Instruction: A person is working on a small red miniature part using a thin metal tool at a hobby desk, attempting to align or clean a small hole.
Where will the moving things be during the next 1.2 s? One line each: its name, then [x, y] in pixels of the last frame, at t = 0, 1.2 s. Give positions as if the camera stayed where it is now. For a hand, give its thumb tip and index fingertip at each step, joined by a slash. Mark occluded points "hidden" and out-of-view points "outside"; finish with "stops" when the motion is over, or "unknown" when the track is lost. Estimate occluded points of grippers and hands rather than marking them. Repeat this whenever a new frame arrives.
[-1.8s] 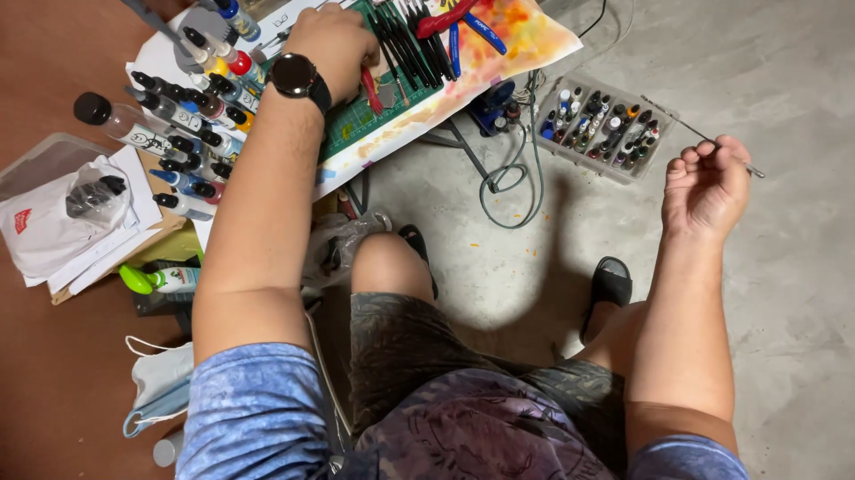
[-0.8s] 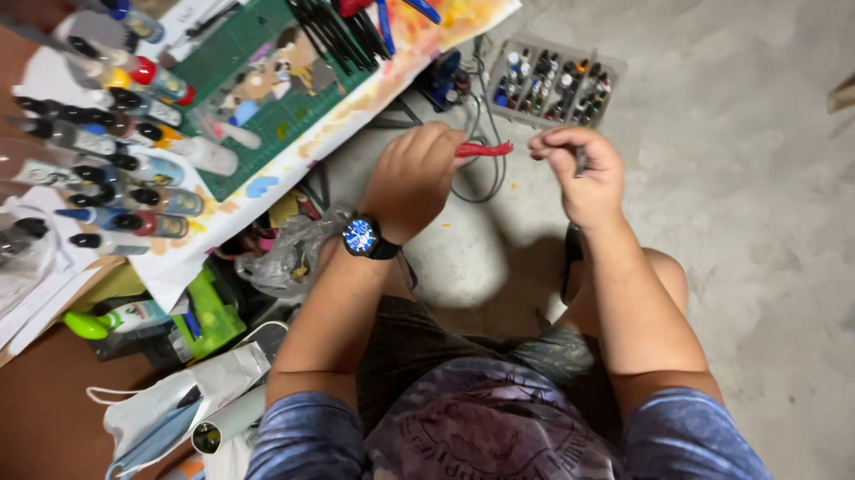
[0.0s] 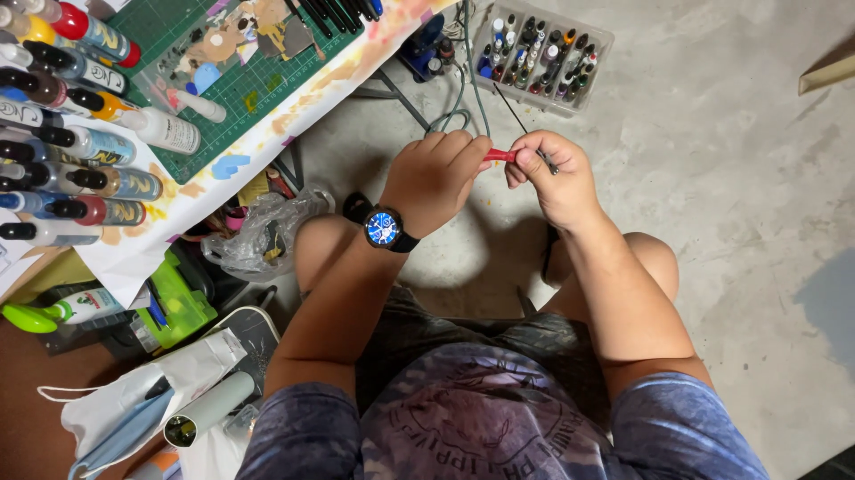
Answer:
thin metal tool: [526, 131] [285, 31]
small red miniature part: [496, 156] [372, 185]
left hand: [482, 160]/[484, 147] [419, 163]/[431, 170]
right hand: [520, 150]/[513, 155] [274, 59]/[270, 52]

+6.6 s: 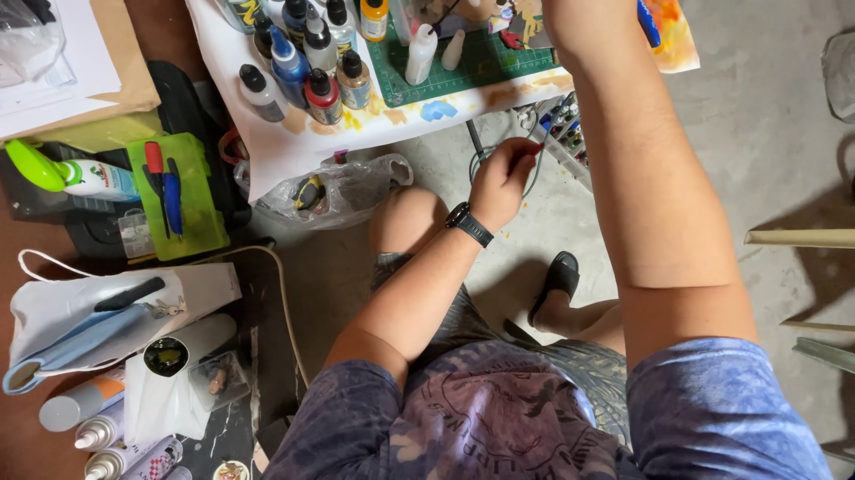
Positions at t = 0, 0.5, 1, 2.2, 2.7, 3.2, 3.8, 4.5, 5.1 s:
thin metal tool: hidden hidden [527, 42] [686, 189] [690, 217] [691, 219] [689, 221] [687, 234] [688, 235]
small red miniature part: [529, 149] [430, 128] [446, 118] [568, 181] [584, 189] [581, 188] [588, 192] [584, 196] [586, 200]
left hand: [531, 155]/[534, 145] [432, 130]/[425, 114] [446, 124]/[444, 107] [573, 185]/[580, 180] [588, 193]/[595, 189] [585, 191]/[591, 187] [590, 192]/[593, 191] [587, 199]/[591, 197] [588, 200]/[590, 202]

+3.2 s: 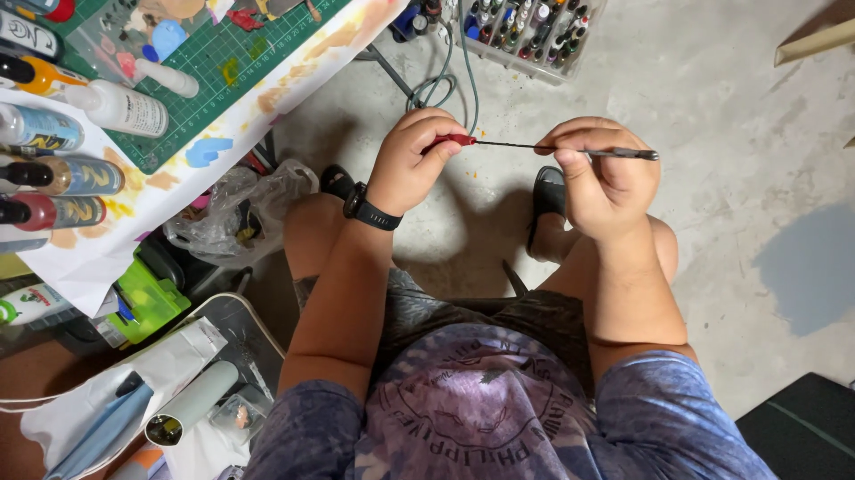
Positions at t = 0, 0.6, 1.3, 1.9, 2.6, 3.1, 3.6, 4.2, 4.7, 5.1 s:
thin metal tool: [566, 149] [564, 153] [557, 177] [556, 180] [545, 177] [546, 175] [549, 183] [556, 189] [566, 188] [554, 189]
small red miniature part: [456, 140] [460, 145] [457, 152] [460, 157] [459, 157] [458, 156] [458, 167] stops
left hand: [462, 142]/[467, 134] [463, 145]/[467, 141] [462, 153]/[467, 149] [461, 156]/[468, 156] [459, 157]/[460, 157] [455, 155]/[455, 158] [454, 165]/[456, 169] [458, 170]/[458, 177] [460, 174]/[457, 183] [460, 172]/[463, 170]
right hand: [556, 147]/[558, 150] [553, 148]/[550, 153] [550, 176]/[551, 177] [548, 176]/[547, 181] [538, 175]/[537, 179] [536, 171]/[533, 178] [542, 180]/[538, 185] [549, 186]/[545, 191] [558, 185]/[551, 189] [547, 186]/[542, 192]

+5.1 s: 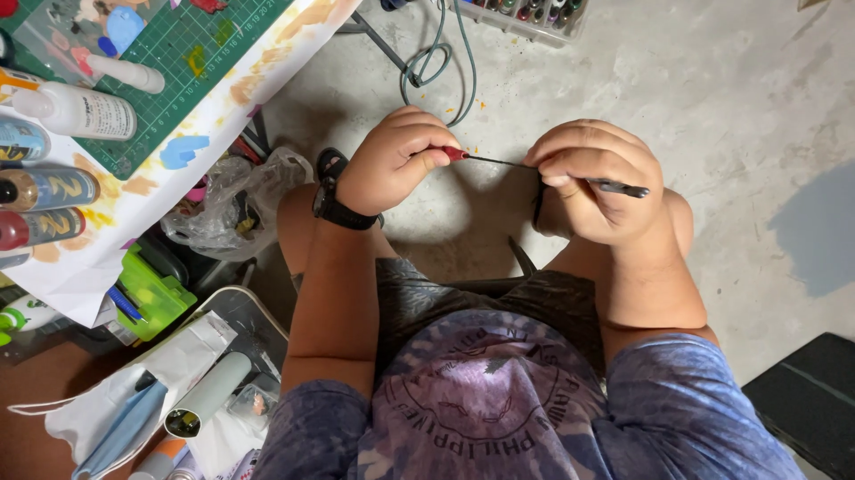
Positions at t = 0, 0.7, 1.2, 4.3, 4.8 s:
small red miniature part: [450, 153] [444, 145] [450, 143] [388, 98] [377, 97]
left hand: [455, 154]/[458, 151] [453, 149]/[457, 137] [448, 145]/[454, 141] [386, 101]/[394, 95] [376, 103]/[384, 93]
right hand: [548, 169]/[543, 174] [540, 186]/[537, 186] [561, 179]/[552, 180] unknown

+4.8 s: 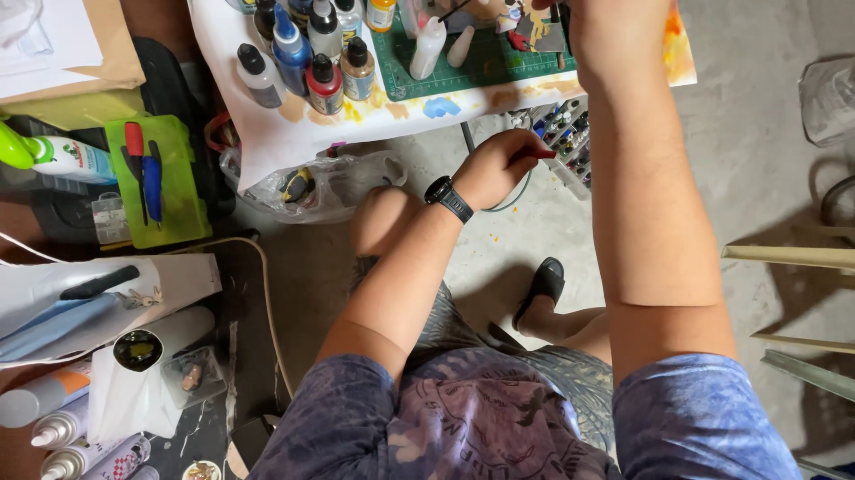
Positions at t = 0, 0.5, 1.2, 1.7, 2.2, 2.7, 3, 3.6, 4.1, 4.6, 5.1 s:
thin metal tool: hidden hidden [652, 195] [643, 196] [639, 196] [636, 195] [636, 196] [632, 197] [631, 198] [631, 198] [666, 208]
small red miniature part: [537, 153] [524, 149] [573, 189] stops
left hand: [532, 157]/[546, 153] [523, 156]/[533, 147] [573, 194]/[582, 187] stops

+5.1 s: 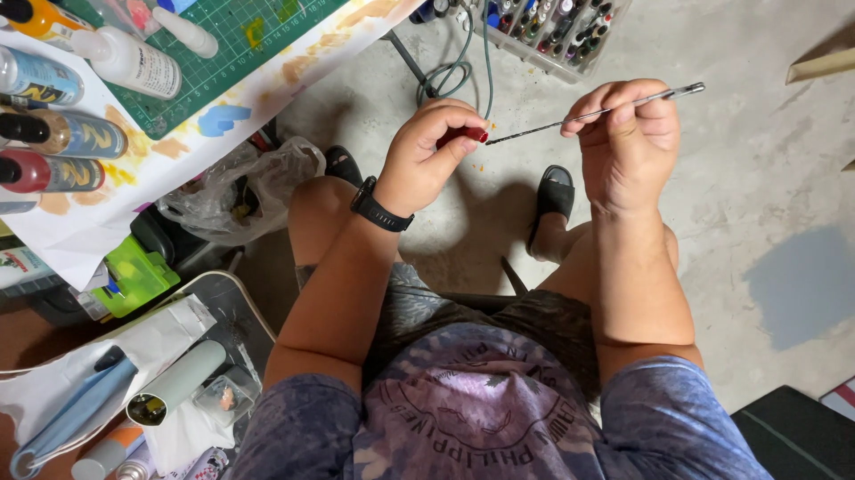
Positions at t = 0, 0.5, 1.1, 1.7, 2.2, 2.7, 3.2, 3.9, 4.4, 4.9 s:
thin metal tool: [594, 113] [588, 110] [589, 107] [581, 109] [584, 108] [621, 91] [598, 91] [533, 59] [340, 43] [322, 27]
small red miniature part: [472, 133] [471, 137] [472, 138] [473, 140] [475, 141] [471, 122] [471, 125] [488, 180] [485, 200] [488, 197]
left hand: [474, 137]/[482, 129] [477, 138]/[484, 131] [477, 138]/[484, 133] [476, 139]/[484, 134] [476, 139]/[485, 133] [455, 126]/[461, 112] [452, 126]/[459, 117] [477, 171]/[481, 164] [474, 198]/[469, 193] [465, 195]/[476, 194]
right hand: [619, 106]/[612, 107] [612, 100]/[606, 103] [613, 96]/[607, 100] [607, 96]/[600, 99] [609, 96]/[602, 99] [645, 82]/[640, 86] [620, 81]/[615, 84] [543, 28]/[548, 70] outside outside

